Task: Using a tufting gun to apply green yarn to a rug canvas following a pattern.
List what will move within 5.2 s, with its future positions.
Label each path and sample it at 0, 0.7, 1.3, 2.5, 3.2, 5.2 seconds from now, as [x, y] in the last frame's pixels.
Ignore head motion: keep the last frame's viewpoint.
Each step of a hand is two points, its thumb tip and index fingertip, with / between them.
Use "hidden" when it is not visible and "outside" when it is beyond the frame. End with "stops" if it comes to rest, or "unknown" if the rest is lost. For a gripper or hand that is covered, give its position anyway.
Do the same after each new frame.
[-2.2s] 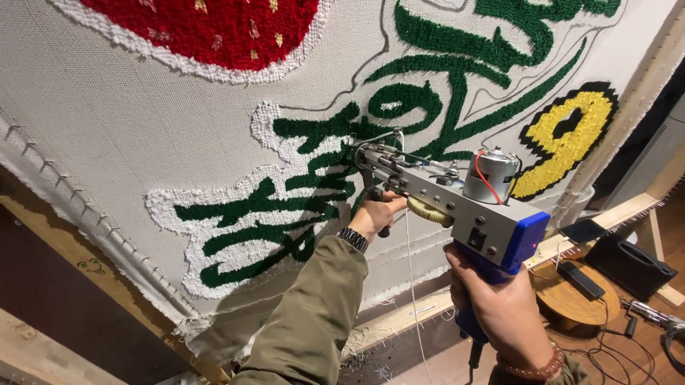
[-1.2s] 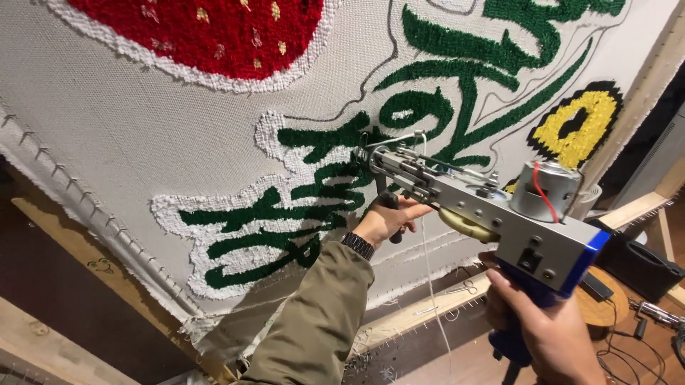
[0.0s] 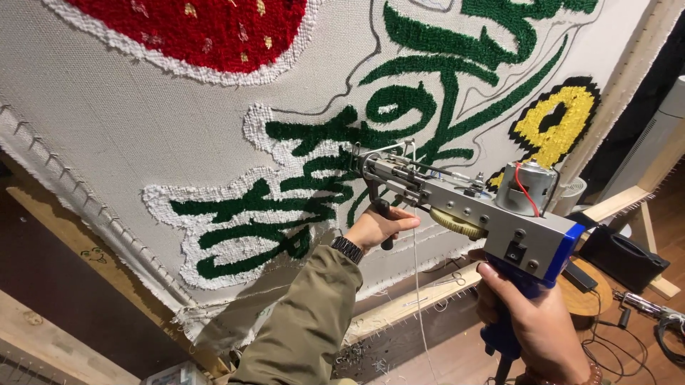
blue and silver tufting gun: [495, 225] [453, 204] [449, 195] [524, 240] [512, 281] hidden
white yarn strand: [416, 273] [404, 255] [409, 244] [446, 280] [429, 318] hidden
left hand: [420, 222]/[417, 222] [403, 195]/[400, 198] [400, 184]/[400, 183] [444, 218]/[443, 222] [419, 261]/[420, 254] unknown
right hand: [480, 266]/[493, 275] [430, 244]/[432, 249] [428, 238]/[430, 236] [511, 290]/[526, 306] [520, 317]/[515, 321] [348, 160]/[345, 154]

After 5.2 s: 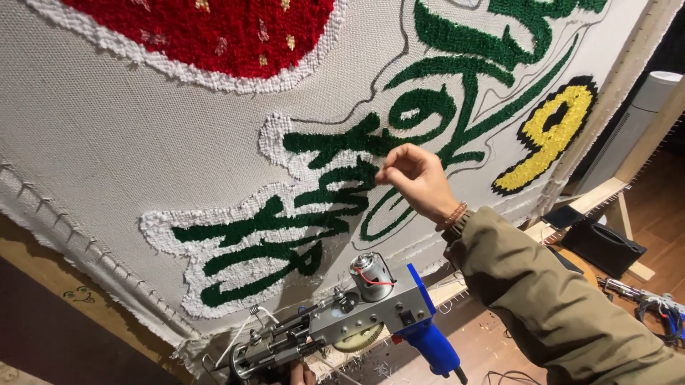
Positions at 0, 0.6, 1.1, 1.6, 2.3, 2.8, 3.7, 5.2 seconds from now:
blue and silver tufting gun: hidden [384, 317] [429, 308] [495, 299] [516, 303] [529, 313] [577, 261] [524, 230]
white yarn strand: hidden [363, 384] [379, 364] [417, 355] [424, 372] [436, 376] [470, 314] [452, 292]
right hand: [384, 173]/[382, 166] [427, 245]/[405, 258] [462, 347]/[457, 338] [507, 342]/[517, 353] [533, 348]/[531, 358] [540, 360]/[540, 376] [591, 323]/[587, 329] [521, 291]/[519, 288]

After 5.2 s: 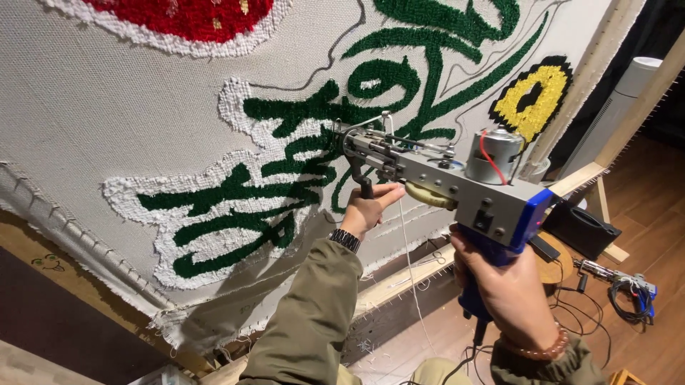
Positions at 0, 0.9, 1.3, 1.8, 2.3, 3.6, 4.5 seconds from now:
blue and silver tufting gun: [469, 195] [445, 185] [457, 186] [515, 212] [531, 229] [535, 223] [488, 200]
white yarn strand: [409, 257] [409, 238] [402, 237] [442, 255] [443, 272] [434, 283] [424, 260]
left hand: [403, 190]/[402, 186] [385, 176]/[385, 170] [395, 179]/[385, 168] [428, 204]/[432, 198] [444, 225]/[449, 220] [444, 229]/[442, 233] [412, 197]/[413, 193]
right hand: [455, 245]/[457, 244] [441, 240]/[462, 225] [442, 239]/[447, 229] [513, 271]/[508, 249] [528, 280]/[539, 283] [536, 274]/[528, 267] [479, 244]/[486, 255]

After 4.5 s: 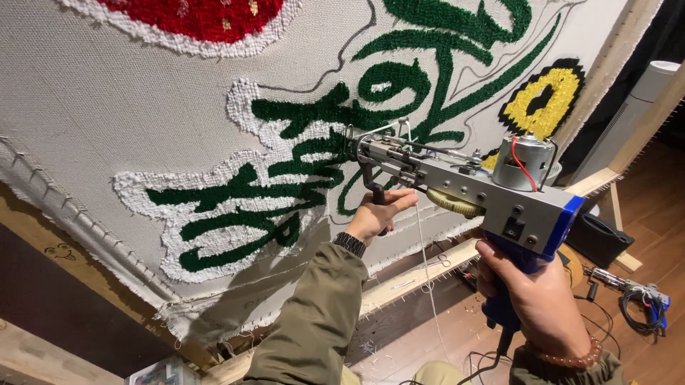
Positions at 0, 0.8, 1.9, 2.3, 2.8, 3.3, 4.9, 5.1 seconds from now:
blue and silver tufting gun: [490, 203] [452, 188] [500, 211] [528, 233] [528, 252] [481, 275] [367, 310] [376, 311]
white yarn strand: [425, 262] [409, 245] [446, 257] [448, 280] [446, 313] [420, 320] [500, 254] [469, 354]
left hand: [415, 198]/[416, 194] [393, 179]/[395, 178] [424, 200]/[433, 197] [439, 232]/[449, 221] [426, 277]/[443, 265] [400, 276]/[410, 276] [332, 316]/[337, 311] [330, 318]/[342, 343]
right hand: [479, 247]/[486, 258] [448, 240]/[456, 223] [494, 263]/[498, 260] [528, 286]/[541, 294] [575, 307]/[540, 308] [423, 362]/[427, 362] [533, 180]/[521, 182] [478, 274]/[467, 254]

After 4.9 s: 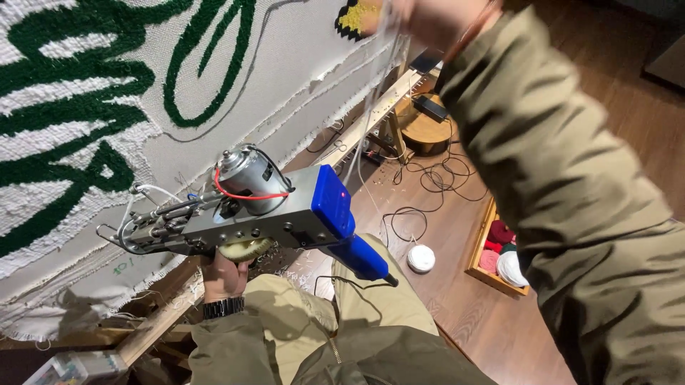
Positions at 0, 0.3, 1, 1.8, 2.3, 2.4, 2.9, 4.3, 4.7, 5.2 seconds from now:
blue and silver tufting gun: [262, 219] [266, 217] [336, 186] [349, 176] [350, 171] [350, 172] [344, 143] [295, 38] [270, 43] [251, 49]
white yarn strand: [369, 112] [367, 223] [266, 277] [268, 274] [264, 275] [265, 275] [256, 250] [225, 173] [228, 164] [216, 150]
left hand: [224, 239]/[228, 233] [216, 245]/[239, 263] [250, 233]/[256, 233] [259, 227]/[268, 217] [255, 240]/[269, 218] [257, 237]/[269, 228] [248, 181]/[249, 169] [191, 67]/[199, 66] [181, 63]/[192, 57] [171, 49]/[177, 51]
right hand: [386, 2]/[373, 9] [352, 142]/[339, 124] [347, 215]/[353, 225] [361, 209]/[373, 223] [361, 205]/[363, 214] [361, 205]/[365, 212] [350, 198]/[362, 203] [278, 119]/[293, 124] [249, 120]/[258, 112] [241, 123]/[247, 100]

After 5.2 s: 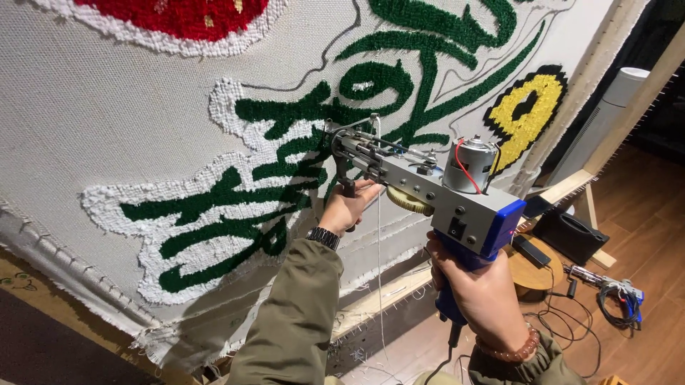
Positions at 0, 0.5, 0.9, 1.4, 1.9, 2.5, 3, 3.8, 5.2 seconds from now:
blue and silver tufting gun: [444, 201] [447, 195] [466, 201] [521, 222] [526, 233] [516, 230] [502, 220] [498, 220] [457, 195]
white yarn strand: [380, 257] [387, 246] [387, 251] [403, 270] [412, 286] [408, 289] [400, 279] [398, 279] [404, 247]
left hand: [381, 185]/[375, 183] [379, 176]/[377, 169] [393, 189]/[388, 179] [418, 207]/[423, 210] [424, 225]/[428, 228] [422, 225]/[425, 226] [415, 218]/[416, 218] [414, 219]/[415, 217] [393, 181]/[387, 174]
right hand: [439, 255]/[439, 237] [436, 247]/[446, 229] [454, 253]/[459, 243] [513, 280]/[517, 271] [522, 293]/[521, 276] [513, 288]/[508, 274] [494, 273]/[495, 265] [491, 275]/[490, 264] [452, 244]/[455, 225]

